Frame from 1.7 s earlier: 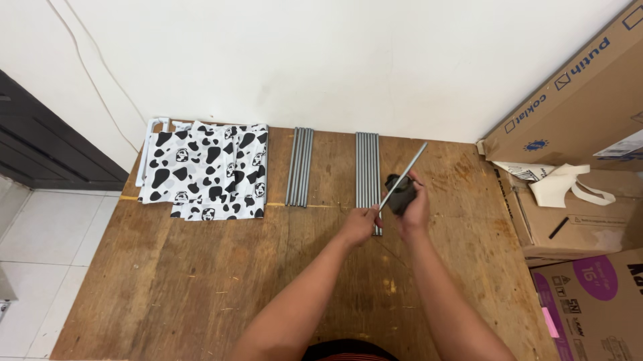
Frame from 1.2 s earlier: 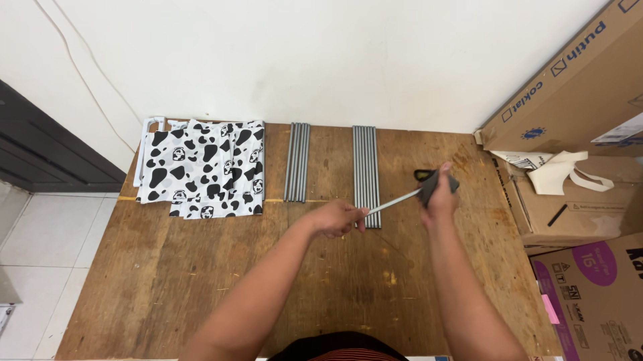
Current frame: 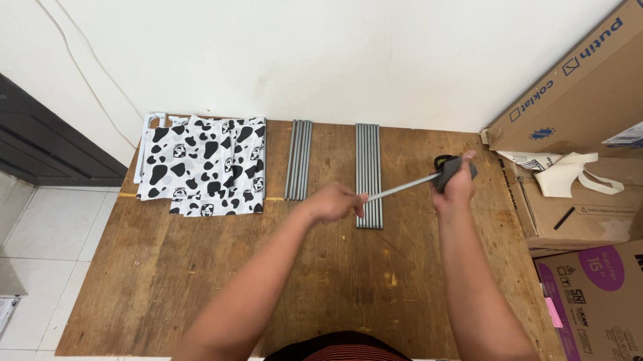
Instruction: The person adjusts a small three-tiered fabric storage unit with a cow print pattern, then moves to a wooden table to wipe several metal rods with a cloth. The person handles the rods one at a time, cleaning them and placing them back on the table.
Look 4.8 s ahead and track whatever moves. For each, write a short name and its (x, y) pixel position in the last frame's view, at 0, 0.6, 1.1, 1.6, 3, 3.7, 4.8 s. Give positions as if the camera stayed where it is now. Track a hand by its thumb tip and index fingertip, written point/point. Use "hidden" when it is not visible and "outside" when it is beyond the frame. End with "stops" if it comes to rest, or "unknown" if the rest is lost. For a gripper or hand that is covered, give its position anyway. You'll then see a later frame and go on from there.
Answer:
dark grey cloth: (451, 171) (395, 193) (420, 190) (422, 183) (395, 188) (378, 214) (397, 194)
grey metal rod: (405, 187) (416, 182) (407, 201) (411, 191) (388, 182) (361, 178) (407, 185)
left hand: (369, 199)/(362, 219) (388, 198)/(380, 216) (382, 213)/(366, 235) (384, 203)/(366, 226) (378, 158)/(386, 162) (361, 186)/(374, 191) (391, 202)/(394, 202)
right hand: (476, 153)/(454, 160) (408, 173)/(396, 183) (433, 170)/(421, 180) (438, 161)/(426, 168) (379, 160)/(381, 181) (364, 190)/(359, 209) (408, 171)/(396, 183)

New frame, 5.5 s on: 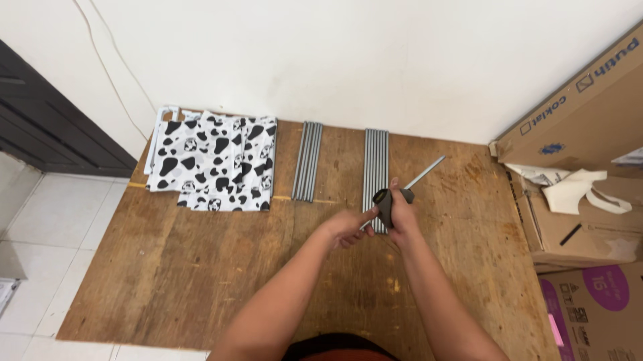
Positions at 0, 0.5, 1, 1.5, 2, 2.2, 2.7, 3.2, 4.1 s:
dark grey cloth: (388, 204) (431, 186) (413, 194) (418, 203) (481, 185) (444, 185) (444, 183) (408, 198) (391, 207)
grey metal rod: (403, 192) (397, 195) (434, 178) (410, 206) (400, 192) (409, 184) (416, 205) (412, 179) (393, 190)
left hand: (376, 209)/(367, 235) (360, 202)/(343, 225) (402, 195)/(397, 220) (384, 217)/(380, 215) (377, 211)/(378, 218) (389, 208)/(393, 221) (401, 216)/(402, 233) (396, 201)/(399, 215) (381, 208)/(383, 225)
right hand: (397, 181)/(384, 195) (453, 168)/(433, 175) (430, 172)/(414, 185) (435, 182)/(421, 191) (507, 193)/(479, 180) (466, 174)/(446, 168) (469, 161)/(441, 169) (416, 168)/(398, 188) (391, 185)/(381, 202)

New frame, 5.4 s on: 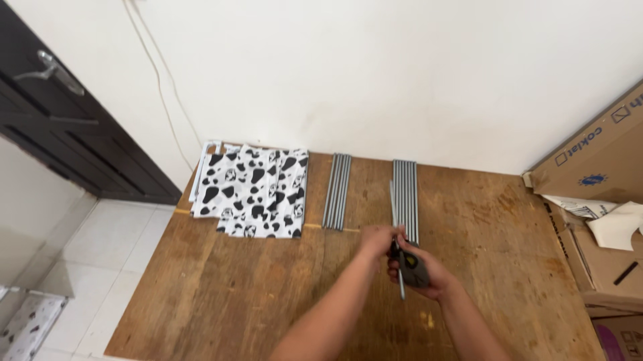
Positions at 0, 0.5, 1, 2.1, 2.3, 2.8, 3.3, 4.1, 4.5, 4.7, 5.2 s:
dark grey cloth: (411, 269) (407, 269) (404, 279) (407, 226) (429, 217) (401, 228) (430, 221) (394, 250) (398, 262) (400, 266) (390, 284)
grey metal rod: (397, 239) (396, 254) (357, 192) (415, 217) (408, 233) (408, 220) (412, 238) (393, 259) (396, 262) (396, 264) (377, 244)
left hand: (399, 229)/(402, 235) (393, 236)/(397, 245) (353, 198)/(359, 201) (396, 231)/(394, 253) (390, 241)/(387, 261) (392, 230)/(392, 252) (395, 248)/(395, 267) (375, 234)/(389, 251) (383, 235)/(396, 237) (387, 233)/(397, 236) (377, 224)/(375, 232)
right hand: (401, 241)/(393, 254) (400, 238)/(393, 252) (393, 254)/(390, 264) (414, 203)/(402, 214) (437, 196)/(423, 208) (400, 208)/(392, 224) (436, 199)/(423, 211) (388, 226)/(383, 241) (389, 234)/(385, 252) (390, 238)/(387, 256) (379, 259)/(378, 277)

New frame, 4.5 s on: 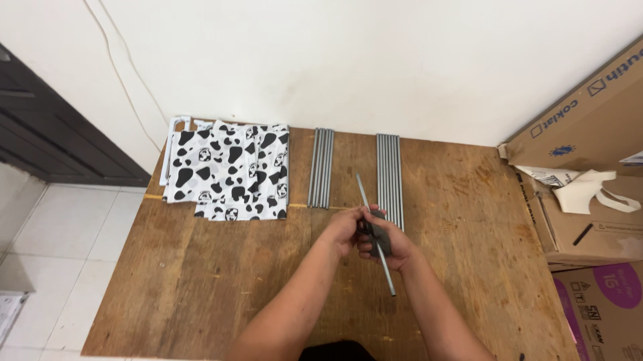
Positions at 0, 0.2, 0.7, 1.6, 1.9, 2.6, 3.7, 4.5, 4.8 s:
dark grey cloth: (377, 235) (381, 239) (374, 258) (374, 271) (384, 206) (399, 183) (474, 172) (438, 180) (443, 188)
grey metal rod: (375, 235) (375, 236) (354, 217) (345, 151) (380, 188) (381, 214) (412, 189) (415, 201) (417, 214)
left hand: (361, 207)/(374, 208) (365, 205)/(375, 207) (355, 195)/(353, 203) (347, 160)/(348, 164) (366, 199)/(366, 199) (382, 221)/(390, 225) (405, 200)/(415, 206) (410, 210)/(417, 226) (415, 216)/(424, 233)
right hand: (367, 206)/(363, 226) (368, 211)/(366, 229) (358, 234)/(357, 251) (364, 250)/(357, 255) (390, 188)/(374, 194) (395, 159)/(392, 172) (495, 160)/(469, 162) (447, 156)/(428, 165) (450, 163)/(431, 176)

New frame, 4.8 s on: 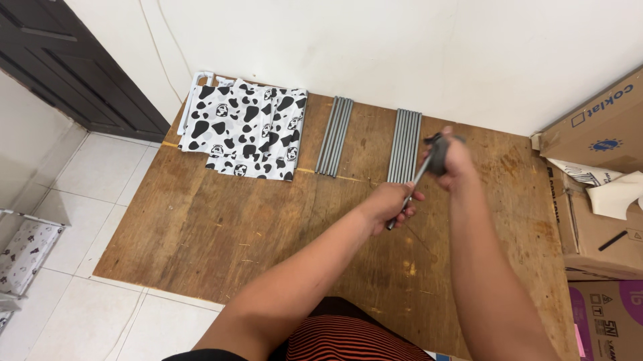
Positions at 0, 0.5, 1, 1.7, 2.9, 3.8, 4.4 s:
dark grey cloth: (439, 153) (400, 180) (383, 194) (370, 204) (363, 238) stops
grey metal rod: (415, 182) (391, 181) (368, 177) (359, 163) (358, 203) (382, 212) (382, 212)
left hand: (410, 183)/(418, 200) (369, 172)/(381, 197) (370, 152)/(373, 161) (360, 166)/(364, 170) (344, 202)/(346, 203) (336, 171)/(330, 168) (336, 176)/(331, 162)
right hand: (451, 128)/(431, 142) (397, 148)/(386, 165) (371, 165)/(366, 184) (361, 182)/(356, 195) (375, 213)/(382, 218) (349, 174)/(360, 174) (350, 177)/(357, 165)

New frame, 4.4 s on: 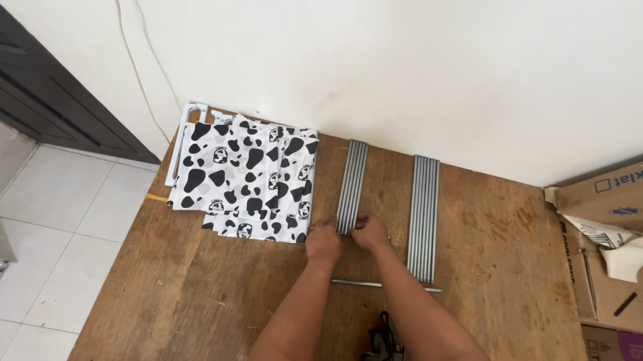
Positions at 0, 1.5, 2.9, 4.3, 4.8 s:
dark grey cloth: (382, 343) (419, 264) (469, 258) (535, 251) (495, 283)
grey metal rod: hidden (373, 210) (453, 232) (463, 260) (475, 234)
left hand: (339, 234)/(334, 216) (354, 233)/(351, 234) (420, 254)/(417, 275) (437, 273)/(429, 294) (438, 250)/(434, 272)
right hand: (352, 232)/(360, 219) (427, 240)/(418, 238) (463, 214)/(441, 215) (548, 215)/(511, 217) (471, 231)/(455, 240)

